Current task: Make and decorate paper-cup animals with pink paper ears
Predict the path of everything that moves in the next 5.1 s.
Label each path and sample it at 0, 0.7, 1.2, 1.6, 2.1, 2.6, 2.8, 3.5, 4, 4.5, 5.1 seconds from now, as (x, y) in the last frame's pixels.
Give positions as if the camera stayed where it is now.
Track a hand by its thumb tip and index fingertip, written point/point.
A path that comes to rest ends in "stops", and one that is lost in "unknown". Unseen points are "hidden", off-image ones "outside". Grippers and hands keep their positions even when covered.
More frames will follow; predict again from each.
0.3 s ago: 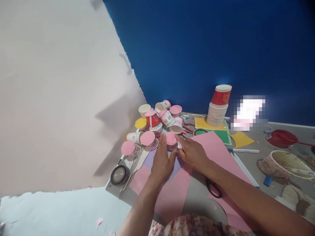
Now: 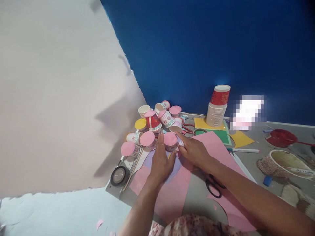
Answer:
white printed paper cup: (171, 146) (171, 145) (171, 145) (178, 146) (180, 156) (192, 155) stops
pink paper circle: (170, 138) (170, 137) (170, 138) (168, 135) (174, 137) (183, 139) stops
white glue stick: (181, 142) (185, 142) (195, 149) (208, 148) (220, 173) (216, 162) stops
left hand: (174, 151)/(163, 134) (175, 157)/(167, 137) (175, 144)/(162, 127) (170, 143)/(172, 131) (172, 153)/(177, 133) (185, 153)/(185, 132) (187, 153)/(186, 134) (190, 154)/(186, 132) (192, 155)/(187, 132) stops
right hand: (182, 145)/(176, 133) (183, 144)/(176, 132) (187, 149)/(184, 145) (197, 147)/(193, 145) (206, 165)/(200, 163) (211, 153)/(209, 160) (210, 152)/(209, 161) (212, 153)/(211, 161) (213, 153)/(212, 162) (213, 154)/(212, 162) (213, 154)/(213, 164)

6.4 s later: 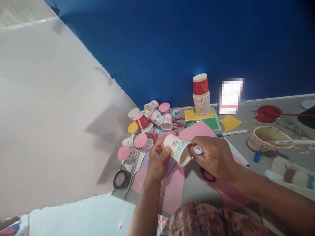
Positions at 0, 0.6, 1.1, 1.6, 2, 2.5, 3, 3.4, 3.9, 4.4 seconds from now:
white printed paper cup: (177, 149) (174, 144) (181, 146) (185, 152) (166, 150) (170, 151) (165, 147) (165, 147) (166, 146) (168, 145)
pink paper circle: (166, 137) (161, 143) (170, 144) (177, 146) (170, 143) (173, 144) (162, 140) stops
white glue stick: (198, 149) (204, 138) (198, 139) (197, 140) (194, 140) stops
left hand: (171, 147)/(170, 130) (174, 148)/(154, 130) (163, 153)/(160, 133) (175, 169)/(163, 132) (173, 151)/(166, 137) (176, 153)/(168, 140) (170, 146)/(158, 136) (170, 147)/(156, 133) (162, 143)/(158, 134) (167, 141)/(162, 133)
right hand: (194, 143)/(196, 153) (189, 138)/(188, 136) (185, 142)/(195, 149) (185, 142)/(195, 149) (181, 141)/(185, 146) (180, 143)/(185, 148) (180, 143)/(185, 147) stops

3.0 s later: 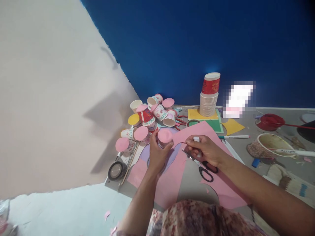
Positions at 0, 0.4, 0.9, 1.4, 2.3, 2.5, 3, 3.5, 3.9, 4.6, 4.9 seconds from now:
white glue stick: (196, 140) (197, 139) (196, 139) (199, 139) (182, 133) (182, 131) (201, 134) (214, 136) (220, 132) (206, 155) (206, 155)
left hand: (172, 142)/(161, 131) (171, 143)/(158, 128) (164, 138)/(161, 129) (168, 137)/(164, 129) (159, 137)/(161, 136) (160, 135)/(163, 137) (168, 143)/(158, 126) (167, 142)/(158, 125) (168, 141)/(159, 124) (174, 142)/(156, 124) (173, 146)/(154, 126)
right hand: (185, 140)/(188, 145) (185, 140)/(189, 145) (184, 141)/(191, 146) (185, 140)/(191, 145) (170, 136)/(177, 138) (170, 137)/(176, 137) (189, 126)/(192, 138) (218, 133)/(214, 138) (216, 132)/(216, 131) (210, 167)/(213, 168) (206, 171)/(209, 170)

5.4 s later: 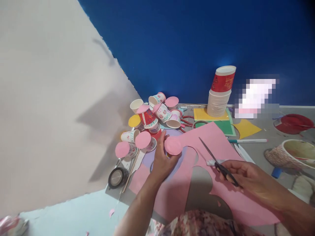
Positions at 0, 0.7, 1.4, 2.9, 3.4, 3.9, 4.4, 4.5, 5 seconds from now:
white printed paper cup: (171, 151) (176, 144) (175, 143) (177, 144) (176, 147) (174, 150) (173, 149) (173, 148) (180, 156)
pink paper circle: (173, 146) (183, 154) (182, 154) (183, 153) (180, 150) (172, 143) (171, 143) (172, 143) (168, 141)
black-handled scissors: (220, 167) (214, 185) (213, 185) (213, 184) (215, 182) (210, 176) (209, 176) (209, 176) (209, 178)
left hand: (178, 151)/(165, 131) (183, 153)/(183, 141) (182, 152)/(183, 142) (185, 153)/(183, 142) (181, 152)/(178, 139) (181, 153)/(165, 132) (179, 150)/(165, 131) (178, 150)/(163, 131) (172, 156)/(174, 131)
right hand: (221, 171)/(216, 175) (214, 189)/(215, 202) (219, 192)/(215, 204) (219, 190)/(211, 202) (222, 192)/(214, 200) (214, 186)/(218, 187) (218, 181)/(212, 175) (218, 181)/(212, 174) (218, 184)/(216, 183)

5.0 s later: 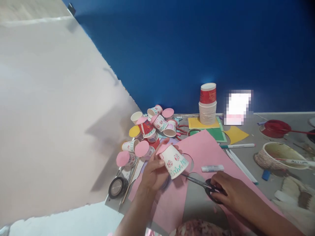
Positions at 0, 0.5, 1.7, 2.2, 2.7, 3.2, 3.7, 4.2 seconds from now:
white printed paper cup: (174, 161) (197, 172) (229, 163) (231, 155) (222, 152) (209, 157) (197, 149) (197, 149)
pink paper circle: (163, 148) (192, 153) (243, 162) (245, 159) (233, 146) (235, 151) (227, 166) (226, 172)
black-handled scissors: (206, 186) (223, 191) stops
left hand: (165, 161)/(169, 140) (188, 165)/(198, 150) (214, 169)/(214, 171) (218, 155)/(214, 156) (218, 160)/(217, 169) (205, 165)/(203, 176) (223, 166)/(217, 154) (226, 165)/(228, 167)
right hand: (215, 191)/(213, 190) (214, 188)/(222, 193) (216, 178)/(220, 186) (259, 155)/(262, 167) (238, 157)/(241, 158) (250, 154)/(251, 162) (239, 164)/(240, 172) (234, 166)/(232, 169)

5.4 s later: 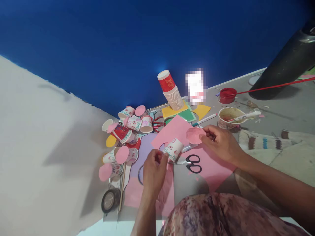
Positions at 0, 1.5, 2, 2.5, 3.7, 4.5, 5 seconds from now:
white printed paper cup: (173, 150) (187, 155) (190, 158) (182, 156) (186, 148) (186, 150) (187, 152)
pink paper circle: (195, 136) (196, 147) (198, 150) (174, 148) (173, 149) (173, 150) (173, 152)
left hand: (165, 153)/(163, 155) (183, 157)/(186, 158) (186, 158)/(192, 161) (172, 160)/(175, 162) (179, 149)/(171, 133) (179, 153)/(173, 135) (170, 152)/(170, 138)
right hand: (202, 135)/(204, 138) (206, 145)/(196, 127) (198, 156)/(185, 141) (193, 149)/(187, 146) (192, 150)/(196, 163) (193, 149)/(196, 161) (194, 148)/(195, 159)

